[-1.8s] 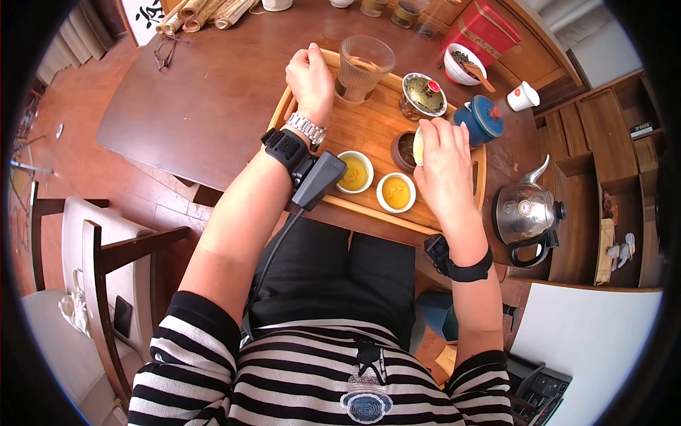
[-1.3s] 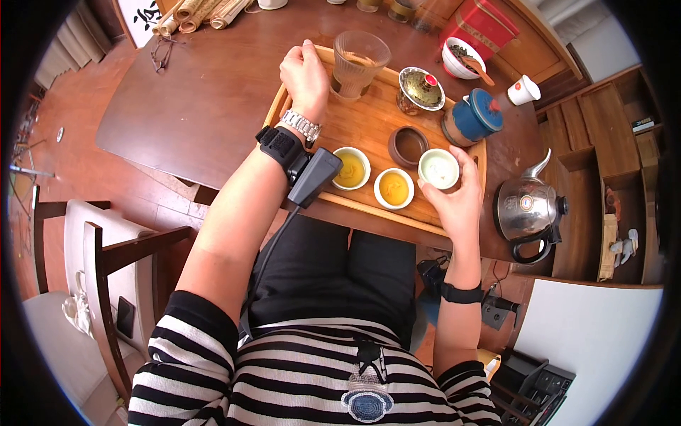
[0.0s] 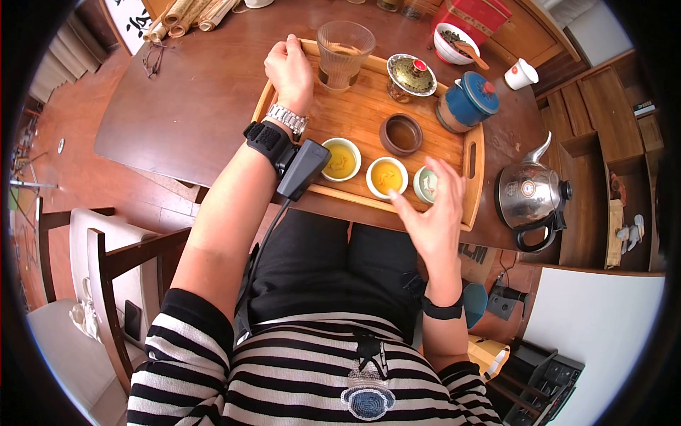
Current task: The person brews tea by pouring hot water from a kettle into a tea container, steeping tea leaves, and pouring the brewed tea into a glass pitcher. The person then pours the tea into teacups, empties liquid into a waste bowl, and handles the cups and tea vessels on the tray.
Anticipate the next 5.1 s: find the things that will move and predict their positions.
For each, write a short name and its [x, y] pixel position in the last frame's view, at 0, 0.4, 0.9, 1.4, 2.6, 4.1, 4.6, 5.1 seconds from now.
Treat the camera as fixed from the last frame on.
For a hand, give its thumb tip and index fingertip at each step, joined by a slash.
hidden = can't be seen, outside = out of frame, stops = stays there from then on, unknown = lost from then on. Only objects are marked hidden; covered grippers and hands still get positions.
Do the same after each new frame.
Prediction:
pale green teacup: [386, 178] [387, 178] [396, 174] [429, 137] [429, 139] [382, 178] stops
blue teapot lid with red knob: [481, 93] [481, 93] [481, 93] [481, 93] [481, 93] [478, 93] [488, 83] [450, 144]
right hand: [393, 194]/[431, 160] [372, 192]/[410, 156] [382, 188]/[411, 157] [417, 146]/[442, 120] [419, 154]/[436, 113] [487, 84]/[495, 84] [494, 76]/[498, 79] [453, 142]/[460, 140]

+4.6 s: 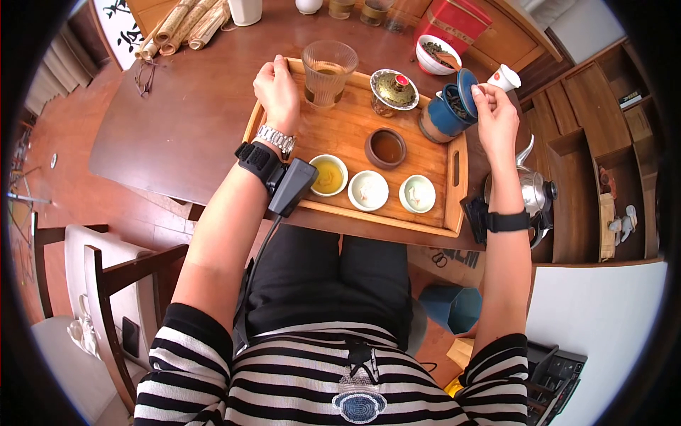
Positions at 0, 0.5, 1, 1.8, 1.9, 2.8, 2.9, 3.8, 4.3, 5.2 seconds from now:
small brown clay bowl: [385, 148] [385, 148] [385, 148] [384, 147] [384, 146] [486, 107] [486, 107] [471, 106] [399, 138] [379, 146]
blue teapot lid with red knob: [468, 93] [433, 154] [427, 162] hidden hidden [427, 163] stops
right hand: [474, 86]/[478, 88] [436, 152]/[444, 150] [429, 164]/[436, 161] [377, 169]/[391, 122] [377, 169]/[391, 124] [475, 119]/[492, 96] [478, 119]/[493, 95] [459, 122]/[481, 87] [391, 158]/[409, 119] [375, 165]/[393, 131]

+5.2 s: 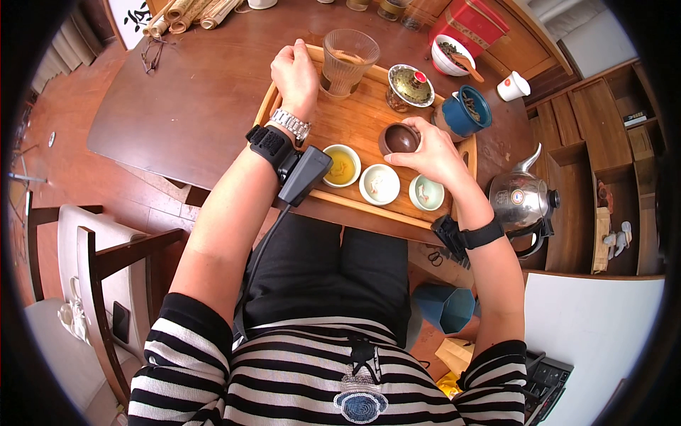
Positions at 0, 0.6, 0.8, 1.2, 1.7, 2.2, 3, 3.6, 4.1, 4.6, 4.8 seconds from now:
pale green teacup: [340, 166] [340, 166] [340, 166] [340, 166] [382, 130] [489, 101] [488, 104] [427, 132] [350, 157] [342, 164] [344, 166]
right hand: [388, 159]/[406, 127] [344, 188]/[360, 130] [337, 190]/[348, 139] [336, 188]/[339, 141] [374, 149]/[386, 104] [476, 108]/[491, 88] [500, 111]/[488, 81] [415, 151]/[431, 105] [343, 177]/[353, 132] [335, 185]/[350, 141] [335, 189]/[353, 142]

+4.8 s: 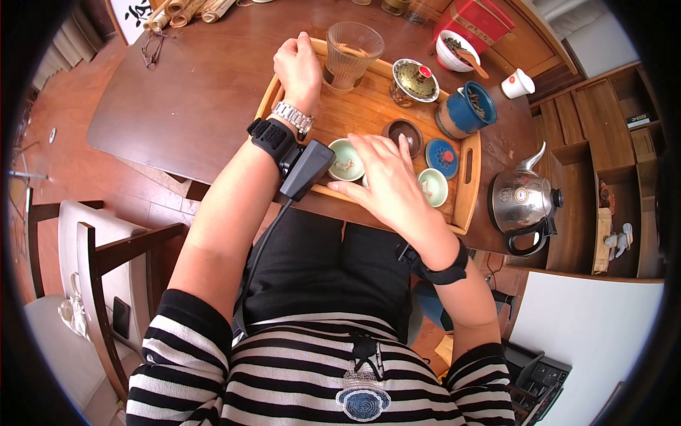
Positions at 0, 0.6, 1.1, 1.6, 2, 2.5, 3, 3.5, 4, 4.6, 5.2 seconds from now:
blue teapot lid with red knob: [442, 158] [438, 157] [441, 154] [487, 108] [481, 99] stops
left hand: [302, 32]/[310, 54] [303, 32]/[309, 54] [304, 32]/[311, 53] [302, 33]/[310, 54] [302, 33]/[309, 55] [303, 33]/[310, 55] [303, 32]/[310, 54] [304, 33]/[311, 51] [296, 33]/[302, 56] [329, 67]/[314, 78] [383, 200]/[398, 154]
right hand: [338, 184]/[356, 136] [444, 159]/[449, 149] [449, 160]/[452, 147] [496, 107]/[499, 103] [485, 93]/[489, 92] [486, 97]/[490, 96] [484, 96]/[487, 95] [479, 163]/[485, 156] [467, 176]/[482, 166] stops

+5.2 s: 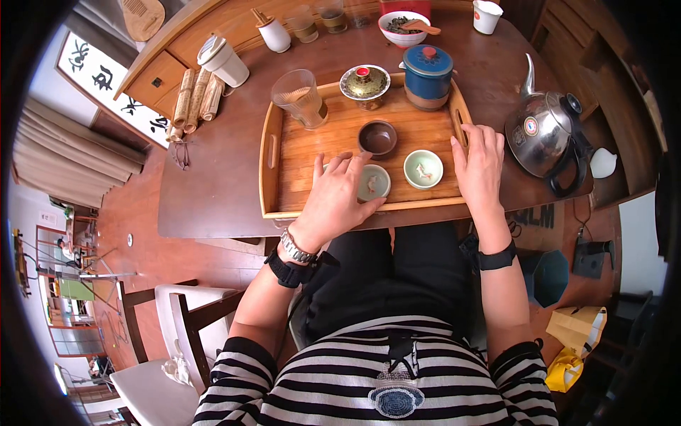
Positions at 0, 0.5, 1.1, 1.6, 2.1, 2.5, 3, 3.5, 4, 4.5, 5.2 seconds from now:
patterned gaiwan lid with red knob: [364, 80] [364, 80] [364, 80] [364, 80] [364, 80] [364, 80] [364, 80] [375, 81] [377, 73] [421, 135] [424, 131]
left hand: [377, 200]/[368, 156] [383, 199]/[368, 152] [368, 202]/[347, 157] [402, 194]/[388, 151] [429, 194]/[415, 152] [427, 192]/[414, 155] [425, 176]/[409, 141] [380, 74]/[361, 63] [371, 65]/[362, 57] [427, 109]/[429, 104] [421, 105]/[427, 99]

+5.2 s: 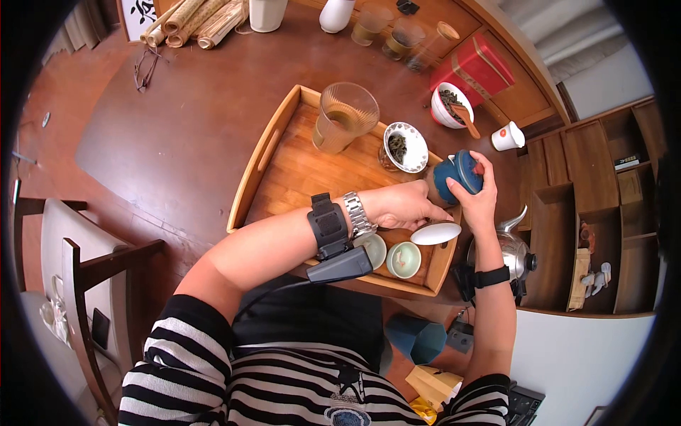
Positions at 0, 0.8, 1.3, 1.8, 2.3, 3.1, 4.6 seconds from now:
blue teapot lid with red knob: [469, 171] [444, 142] [425, 136] [416, 135] [414, 136] stops
blue ceramic teapot: [449, 180] [445, 175] [446, 168] [445, 162] stops
patterned gaiwan lid with red knob: [435, 233] [440, 238] [449, 228] [451, 226] [450, 226] [449, 227] hidden
left hand: [454, 219]/[451, 205] [452, 218]/[454, 224] [455, 205]/[464, 214] stops
right hand: [448, 182]/[471, 154] [432, 162]/[440, 130] [419, 155]/[427, 128] [415, 157]/[420, 129] stops

